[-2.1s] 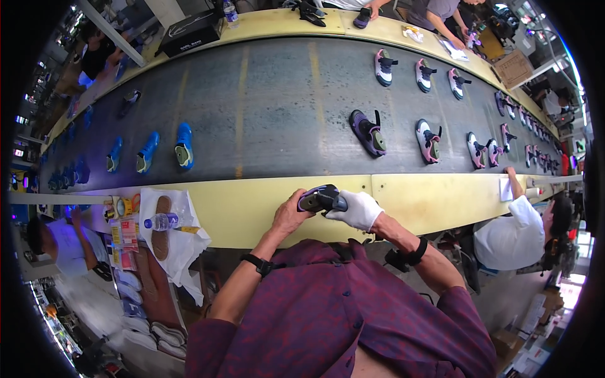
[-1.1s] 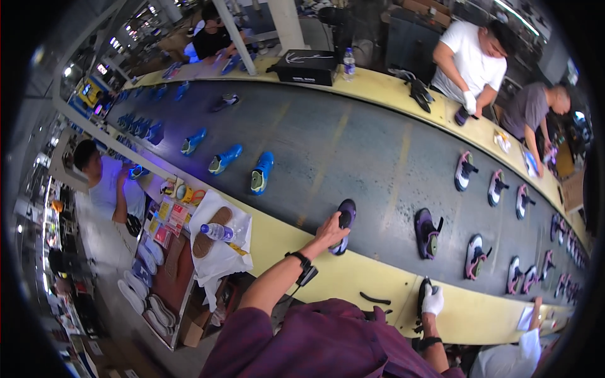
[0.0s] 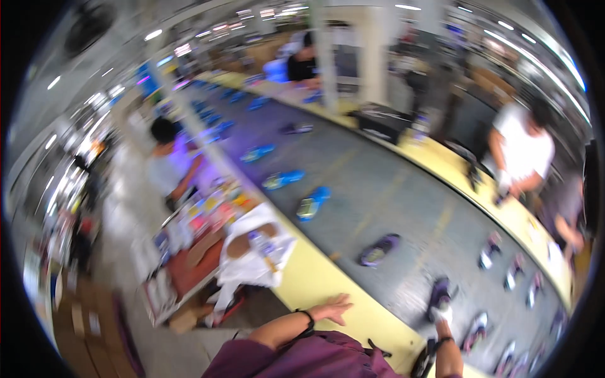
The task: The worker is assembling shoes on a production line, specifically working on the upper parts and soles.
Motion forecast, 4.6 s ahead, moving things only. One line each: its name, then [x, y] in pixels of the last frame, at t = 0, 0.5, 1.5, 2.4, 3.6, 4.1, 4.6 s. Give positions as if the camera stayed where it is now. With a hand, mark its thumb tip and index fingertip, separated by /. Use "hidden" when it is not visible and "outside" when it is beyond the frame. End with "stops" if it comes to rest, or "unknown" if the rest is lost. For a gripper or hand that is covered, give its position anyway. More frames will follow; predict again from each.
purple and black sneaker: [439, 298] [398, 316] [395, 338] [390, 339] [399, 345] [397, 339] [396, 336]
left hand: [346, 326]/[357, 303] [382, 329]/[382, 307] [379, 326]/[384, 325] [374, 349]/[374, 337] [377, 348]/[390, 335] stops
right hand: [439, 307]/[446, 302] [380, 329]/[385, 327] [385, 343]/[392, 331] [383, 341]/[387, 329] [376, 343]/[386, 337] [378, 346]/[391, 340] [380, 347]/[389, 340]

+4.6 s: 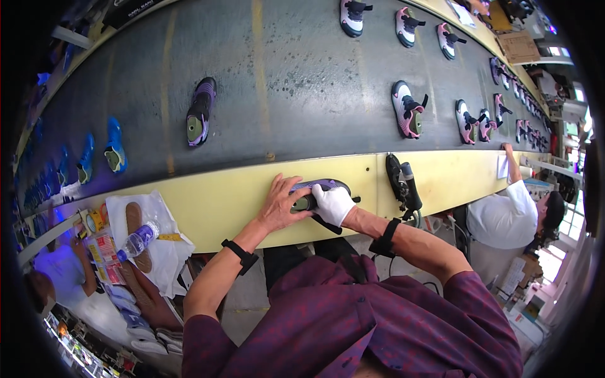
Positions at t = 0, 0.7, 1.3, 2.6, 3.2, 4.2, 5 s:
purple and black sneaker: [316, 194] [324, 193] [331, 186] [334, 186] [336, 182] [344, 183] [361, 179]
small black handheld iron: [402, 183] [402, 183] [402, 183] [410, 175] [404, 181] [370, 187] [420, 195]
left hand: [307, 213]/[308, 190] [313, 210]/[312, 192] [322, 209]/[318, 189] [327, 215]/[315, 188] [332, 193]/[322, 185] [334, 190]/[333, 181] [367, 196]/[350, 170]
right hand: [315, 205]/[316, 191] [336, 222]/[332, 207] [337, 199]/[338, 193] [402, 172]/[405, 169] [391, 191]/[398, 183] [365, 202]/[373, 196] [413, 207]/[418, 198]

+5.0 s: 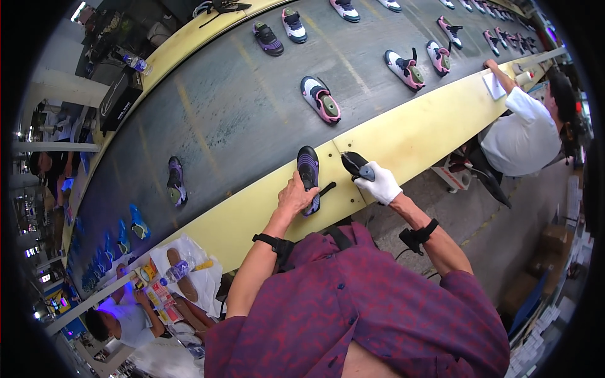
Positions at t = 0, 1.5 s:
purple and black sneaker: [308, 178] [238, 149]
small black handheld iron: [358, 168] [380, 145]
left hand: [317, 189]/[298, 174] [247, 152]/[227, 150]
right hand: [356, 182]/[364, 171] [375, 156]/[385, 148]

